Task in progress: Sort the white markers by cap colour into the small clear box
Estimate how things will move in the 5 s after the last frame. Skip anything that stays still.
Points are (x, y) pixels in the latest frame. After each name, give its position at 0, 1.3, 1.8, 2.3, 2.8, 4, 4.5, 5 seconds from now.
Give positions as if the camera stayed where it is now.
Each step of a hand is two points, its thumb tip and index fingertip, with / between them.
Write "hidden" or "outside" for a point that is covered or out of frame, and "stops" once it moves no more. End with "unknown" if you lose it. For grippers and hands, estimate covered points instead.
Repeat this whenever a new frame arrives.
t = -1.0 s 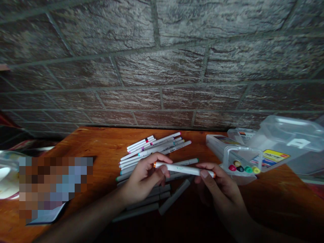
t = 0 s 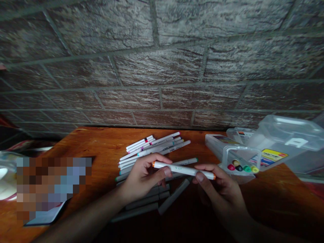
left hand: (172, 170)/(172, 165) (172, 169)/(172, 165) (168, 162)/(169, 160) (163, 158)/(170, 157) (159, 155)/(169, 155) (158, 154)/(168, 157) (159, 152)/(167, 158) (168, 161)/(171, 161)
right hand: (196, 172)/(194, 168) (195, 171)/(192, 169) (202, 168)/(195, 167) (206, 167)/(198, 168) (211, 168)/(200, 167) (211, 167)/(199, 168) (207, 166)/(194, 167) (199, 168)/(191, 166)

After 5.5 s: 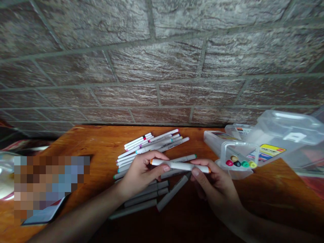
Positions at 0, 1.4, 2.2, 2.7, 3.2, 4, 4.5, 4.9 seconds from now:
left hand: (171, 167)/(170, 164) (159, 151)/(167, 154) (159, 150)/(168, 155) (169, 162)/(169, 159) (168, 162)/(171, 161) (169, 166)/(170, 162) (167, 160)/(170, 161) (167, 162)/(170, 162)
right hand: (192, 167)/(189, 165) (203, 163)/(193, 163) (202, 162)/(191, 177) (193, 168)/(187, 166) (194, 164)/(191, 173) (195, 169)/(189, 167) (190, 170)/(188, 167) (192, 170)/(189, 168)

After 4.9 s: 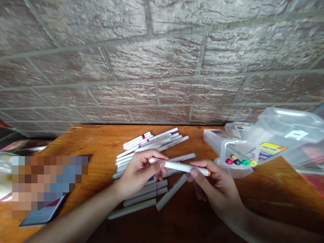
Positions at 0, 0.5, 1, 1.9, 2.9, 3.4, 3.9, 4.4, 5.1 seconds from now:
left hand: (166, 161)/(169, 161) (166, 161)/(170, 161) (165, 159)/(169, 159) (159, 152)/(166, 152) (156, 150)/(165, 150) (160, 153)/(165, 154) (166, 161)/(167, 159) (168, 164)/(168, 160) (164, 156)/(169, 158)
right hand: (191, 169)/(188, 167) (193, 168)/(189, 167) (196, 165)/(191, 165) (203, 163)/(194, 163) (208, 164)/(195, 161) (200, 165)/(190, 161) (193, 167)/(188, 164) (193, 167)/(188, 165) (198, 163)/(191, 164)

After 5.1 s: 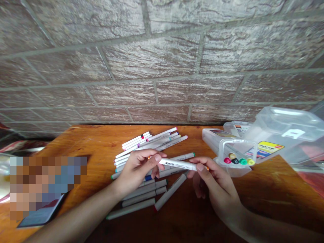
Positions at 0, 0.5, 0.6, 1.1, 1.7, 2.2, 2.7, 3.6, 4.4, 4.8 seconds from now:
left hand: (163, 156)/(168, 158) (158, 152)/(166, 154) (158, 152)/(166, 154) (156, 151)/(166, 153) (155, 151)/(165, 155) (159, 156)/(165, 156) (166, 162)/(167, 160) (154, 149)/(163, 151) (151, 147)/(162, 151) (149, 146)/(162, 151)
right hand: (196, 163)/(190, 163) (199, 160)/(192, 164) (200, 161)/(192, 164) (203, 161)/(191, 163) (202, 160)/(191, 162) (198, 162)/(189, 163) (189, 166)/(186, 166) (198, 164)/(188, 163) (198, 165)/(188, 164) (194, 165)/(186, 167)

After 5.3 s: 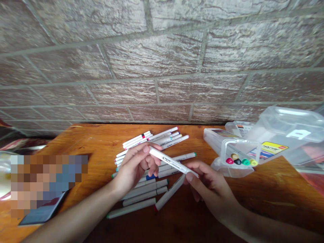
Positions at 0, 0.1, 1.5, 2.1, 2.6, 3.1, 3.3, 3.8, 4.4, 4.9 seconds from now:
white marker with orange caps: (173, 163) (171, 163) (172, 169) (184, 180) (190, 184) (190, 183) (190, 182) (190, 183) (194, 182) (193, 182)
left hand: (150, 147)/(161, 149) (155, 152)/(163, 149) (169, 169)/(177, 165) (176, 187)/(180, 175) (175, 188)/(179, 179) stops
right hand: (186, 173)/(181, 173) (184, 175)/(179, 175) (178, 186)/(177, 186) (180, 184)/(179, 179) (180, 183)/(179, 174) stops

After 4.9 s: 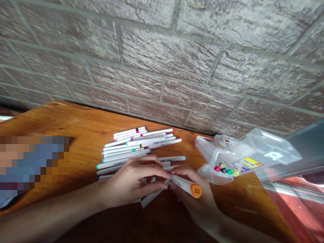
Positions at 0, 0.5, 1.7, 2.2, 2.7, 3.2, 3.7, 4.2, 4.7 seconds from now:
white marker with orange caps: (183, 183) (184, 182) (173, 174) (176, 172) (162, 167) (154, 168) (162, 172) (174, 173) (174, 168)
left hand: (166, 186)/(173, 180) (165, 186)/(172, 179) (161, 177)/(158, 172) (162, 173)/(168, 170) (160, 172)/(166, 167) (160, 172)/(166, 167) (161, 175)/(169, 170) stops
right hand: (171, 183)/(170, 175) (171, 183)/(170, 175) (185, 179)/(186, 176) (179, 191)/(183, 178) (176, 188)/(172, 181) (172, 187)/(168, 182) (171, 187)/(167, 182) (173, 186)/(174, 179) (178, 181)/(180, 182)

